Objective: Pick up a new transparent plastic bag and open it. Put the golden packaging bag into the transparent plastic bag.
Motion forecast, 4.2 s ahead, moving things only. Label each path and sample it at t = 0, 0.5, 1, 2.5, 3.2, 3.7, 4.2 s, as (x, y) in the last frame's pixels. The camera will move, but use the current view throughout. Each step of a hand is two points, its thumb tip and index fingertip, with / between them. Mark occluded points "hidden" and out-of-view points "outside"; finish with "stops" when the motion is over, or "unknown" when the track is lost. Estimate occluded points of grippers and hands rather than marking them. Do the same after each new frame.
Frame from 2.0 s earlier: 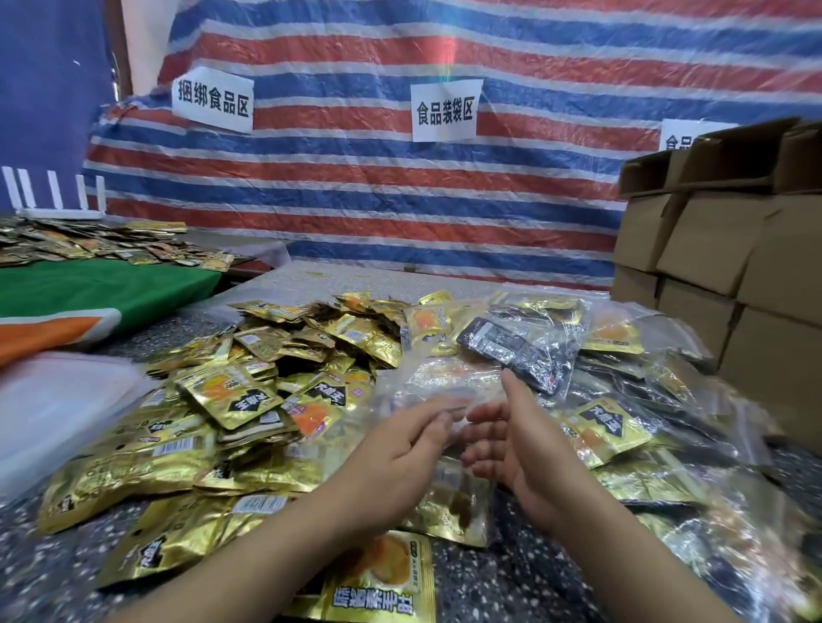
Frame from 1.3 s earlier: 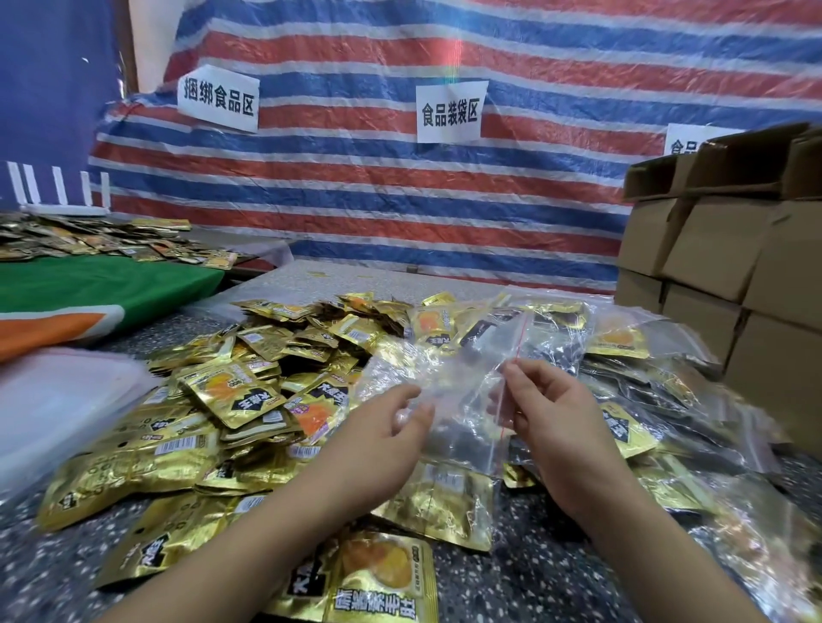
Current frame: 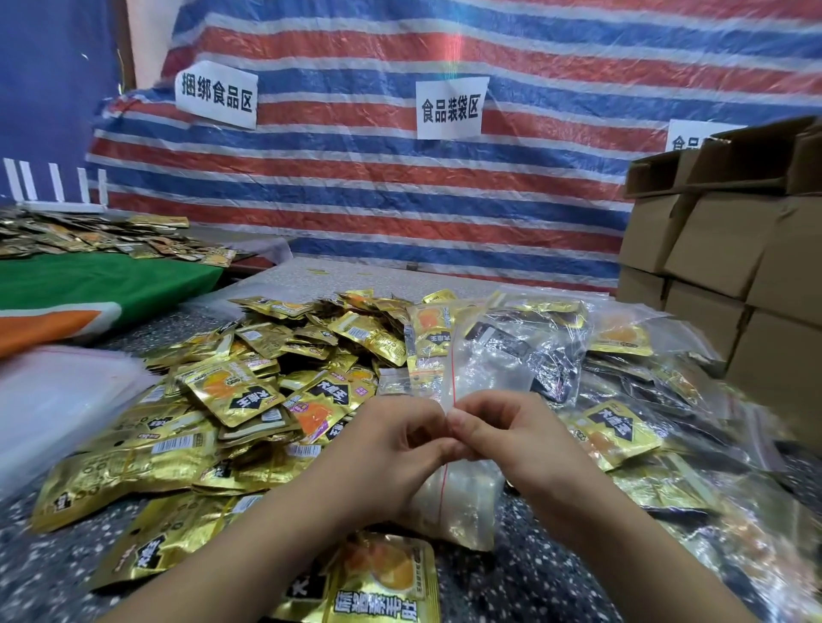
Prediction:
transparent zip bag with red seal line: (469, 411) (468, 427) (492, 449) (436, 493) (453, 466) stops
golden snack packet bundle: (369, 337) (369, 337) (369, 337) (341, 327) (416, 261) (460, 312) (447, 326)
left hand: (467, 440)/(450, 446) (410, 385)/(420, 419) (501, 482)/(474, 451) (412, 425)/(403, 435) (415, 405)/(391, 445) (411, 394)/(395, 419) (420, 397)/(394, 416)
right hand: (444, 414)/(435, 429) (517, 391)/(538, 420) (516, 394)/(529, 424) (359, 349)/(359, 325) (420, 271)/(416, 260) (481, 328)/(461, 297) (463, 351)/(444, 318)

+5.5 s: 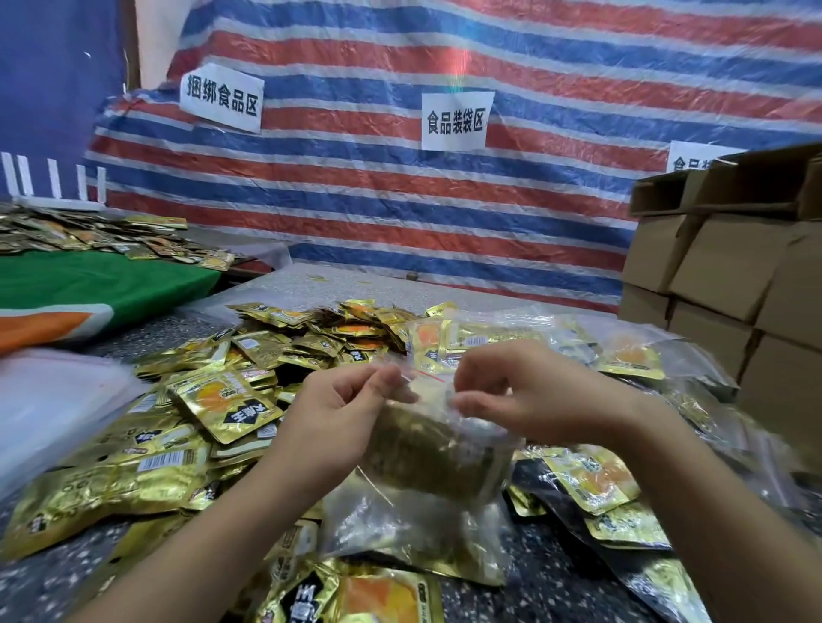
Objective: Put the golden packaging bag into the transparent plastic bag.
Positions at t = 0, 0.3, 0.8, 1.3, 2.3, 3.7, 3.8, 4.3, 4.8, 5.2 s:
transparent zip bag with red seal line: (424, 469) (425, 448) (434, 424) (414, 459) (423, 487) (415, 499) (415, 499) (421, 492) (412, 503) (413, 497)
golden snack packet bundle: (434, 452) (420, 493) (421, 488) (406, 520) (412, 538) (406, 548) (406, 549) (407, 547) (411, 553) (413, 553)
golden snack packet bundle: hidden hidden hidden hidden (370, 328) (462, 276) (507, 283) (501, 313) (448, 344) (453, 391)
left hand: (393, 362)/(417, 388) (374, 336)/(405, 358) (376, 336)/(405, 351) (375, 349)/(393, 368) (384, 374)/(406, 383) (359, 394)/(386, 401) (361, 392)/(387, 390) (381, 381)/(399, 384) (399, 378)/(395, 398) (387, 385)/(388, 390)
right hand: (441, 402)/(455, 405) (460, 384)/(472, 389) (470, 330)/(478, 346) (442, 373)/(456, 396) (337, 317)/(351, 320) (475, 270)/(463, 280) (528, 270)/(499, 277) (497, 309)/(488, 309) (448, 352)/(439, 324) (458, 399)/(437, 363)

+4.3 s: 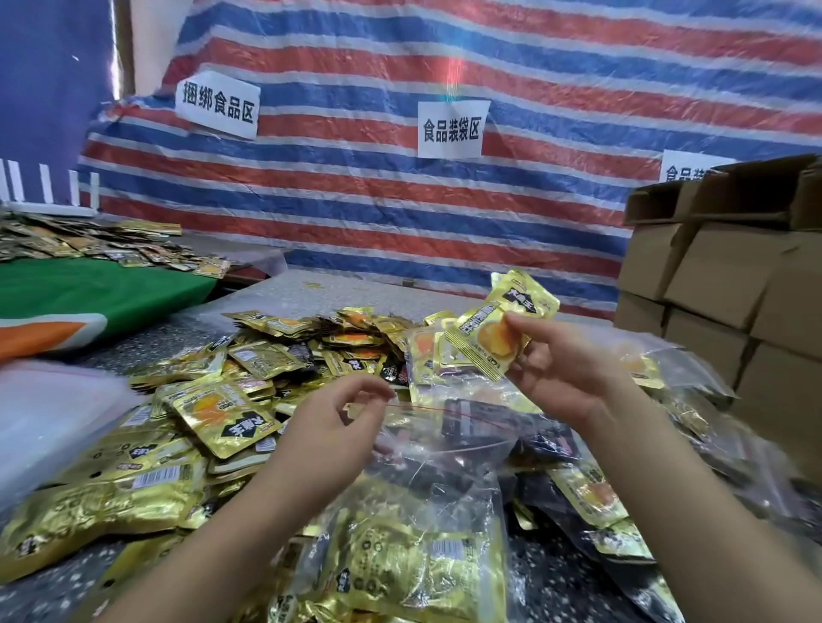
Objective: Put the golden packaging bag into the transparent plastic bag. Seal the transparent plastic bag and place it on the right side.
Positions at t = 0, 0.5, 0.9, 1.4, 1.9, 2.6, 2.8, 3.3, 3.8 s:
transparent zip bag with red seal line: (424, 507) (415, 520) (417, 513) (420, 513) (420, 507) (434, 452) (434, 454) (419, 476) (417, 486)
golden snack packet bundle: (411, 565) (416, 572) (417, 572) (420, 569) (418, 575) (424, 541) (427, 545) (428, 568) (432, 579)
golden snack packet bundle: (502, 324) (450, 355) (455, 403) (452, 410) (428, 459) (437, 472) (432, 480) (413, 502) (412, 515)
left hand: (382, 394)/(401, 396) (401, 391)/(397, 411) (388, 397)/(390, 403) (381, 386)/(400, 408) (380, 366)/(403, 387) (392, 373)/(419, 392) (394, 362)/(414, 374) (364, 359)/(390, 366) (370, 355)/(403, 364)
right hand: (498, 319)/(490, 319) (450, 363)/(440, 335) (461, 411)/(439, 374) (455, 413)/(444, 387) (427, 414)/(424, 403) (465, 333)/(475, 346) (459, 332)/(471, 348) (427, 373)/(442, 377) (399, 361)/(403, 369)

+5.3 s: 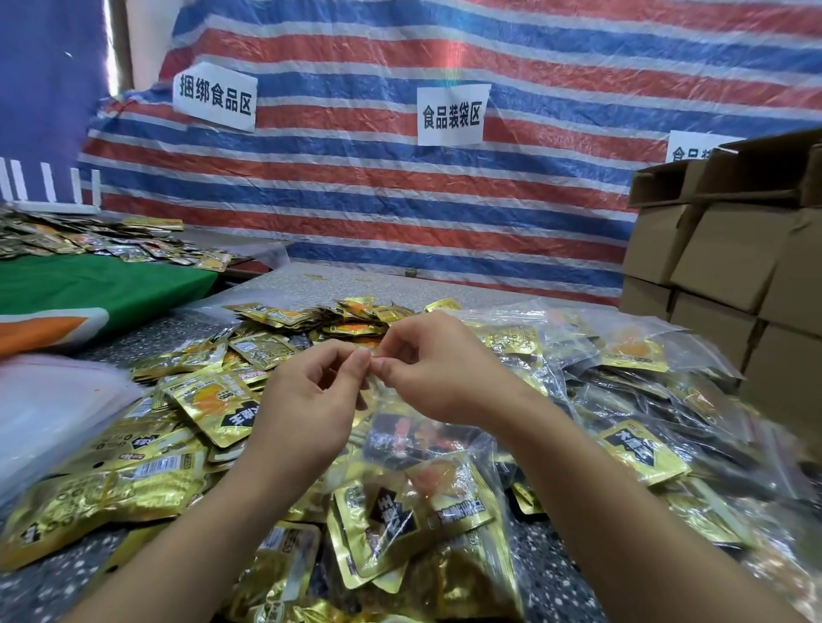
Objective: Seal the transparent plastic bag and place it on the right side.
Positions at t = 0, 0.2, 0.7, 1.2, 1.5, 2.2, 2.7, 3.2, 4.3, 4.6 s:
transparent zip bag with red seal line: (421, 488) (423, 483) (411, 466) (410, 460) (410, 461) (414, 443) (411, 417) (409, 415) (553, 326) (572, 351)
golden snack packet bundle: (443, 578) (449, 575) (439, 565) (440, 557) (441, 560) (427, 553) (430, 498) (421, 481) (547, 332) (566, 370)
golden snack packet bundle: (411, 514) (412, 512) (398, 502) (395, 499) (395, 500) (410, 486) (396, 412) (401, 390) (554, 303) (564, 319)
left hand: (360, 349)/(379, 370) (356, 338)/(376, 352) (329, 324)/(345, 336) (316, 323)/(335, 345) (314, 324)/(333, 350) (394, 377)/(406, 397) (402, 431)/(396, 387) (395, 388)/(382, 359) (392, 370)/(373, 339) (393, 376)/(383, 357)
right hand: (364, 358)/(377, 374) (372, 351)/(383, 365) (424, 348)/(435, 365) (461, 350)/(467, 361) (462, 350)/(469, 360) (479, 328)/(482, 346) (456, 367)/(446, 384) (430, 392)/(423, 413) (577, 295)/(574, 302) (615, 329)/(625, 342)

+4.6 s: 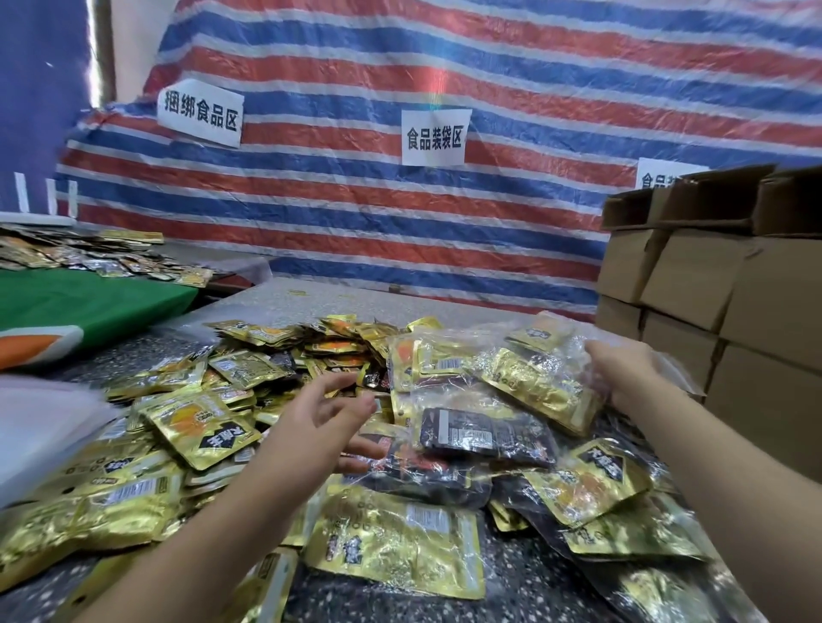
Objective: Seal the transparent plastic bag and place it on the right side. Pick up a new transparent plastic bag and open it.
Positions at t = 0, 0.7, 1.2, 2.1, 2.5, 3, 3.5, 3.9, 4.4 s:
golden snack packet bundle: (539, 389) (558, 416) stops
transparent zip bag with red seal line: hidden hidden hidden outside outside (42, 495) (422, 427) (385, 452) (385, 459)
left hand: (373, 397)/(363, 377) (345, 386)/(358, 437) (357, 387)/(359, 458) (54, 430)/(11, 453) (71, 442)/(32, 455) (122, 390)/(108, 409) (408, 438)/(420, 432) (431, 488)/(459, 433) (420, 504)/(463, 455)
right hand: (587, 348)/(597, 360) (478, 349)/(488, 392) (438, 420)/(449, 482) (428, 440)/(463, 507) (423, 448)/(454, 513) (423, 450)/(451, 508) (461, 414)/(432, 451) (494, 383)/(459, 442) (467, 409)/(456, 458)

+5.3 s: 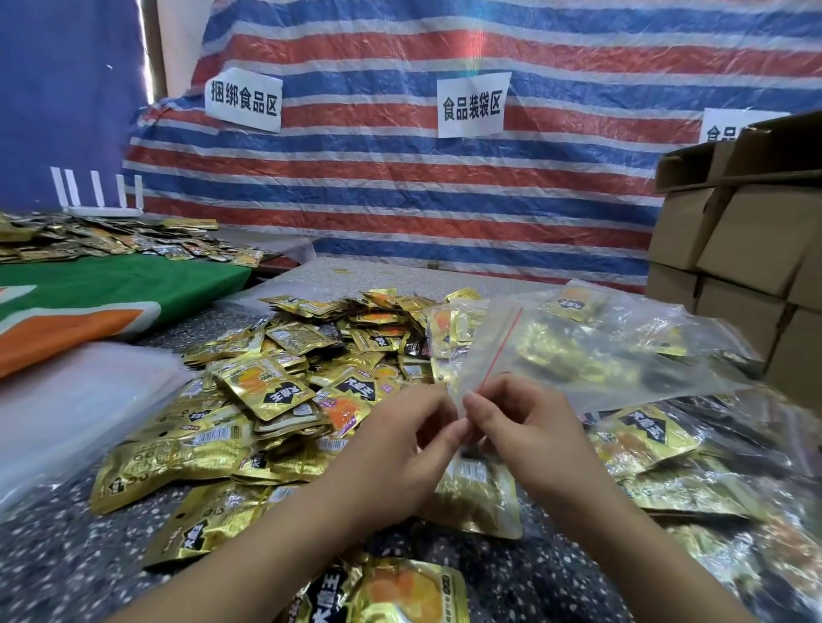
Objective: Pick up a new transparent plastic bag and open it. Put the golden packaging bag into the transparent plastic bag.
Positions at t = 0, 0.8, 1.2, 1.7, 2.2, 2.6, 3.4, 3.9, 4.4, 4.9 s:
transparent zip bag with red seal line: (584, 360) (545, 364) (510, 389) (511, 379) (519, 384) (477, 372) (480, 390) (489, 423) (485, 420) (499, 467)
golden snack packet bundle: (372, 593) (372, 593) (372, 593) (372, 593) (372, 593) (372, 593) (372, 593) (363, 609) (457, 452) (551, 332)
left hand: (467, 422)/(452, 434) (477, 450)/(444, 464) (438, 388)/(440, 433) (455, 417)/(483, 381) (469, 438)/(464, 448) (384, 348)/(395, 376) (398, 361)/(386, 392) (406, 364)/(384, 406) (407, 391)/(395, 420) (436, 430)/(429, 439)
right hand: (460, 396)/(460, 416) (450, 417)/(452, 444) (488, 377)/(490, 410) (510, 390)/(527, 423) (516, 368)/(531, 414) (535, 361)/(556, 344) (418, 450)/(427, 473) outside/(354, 535) (431, 447)/(429, 427) (556, 338)/(548, 315)

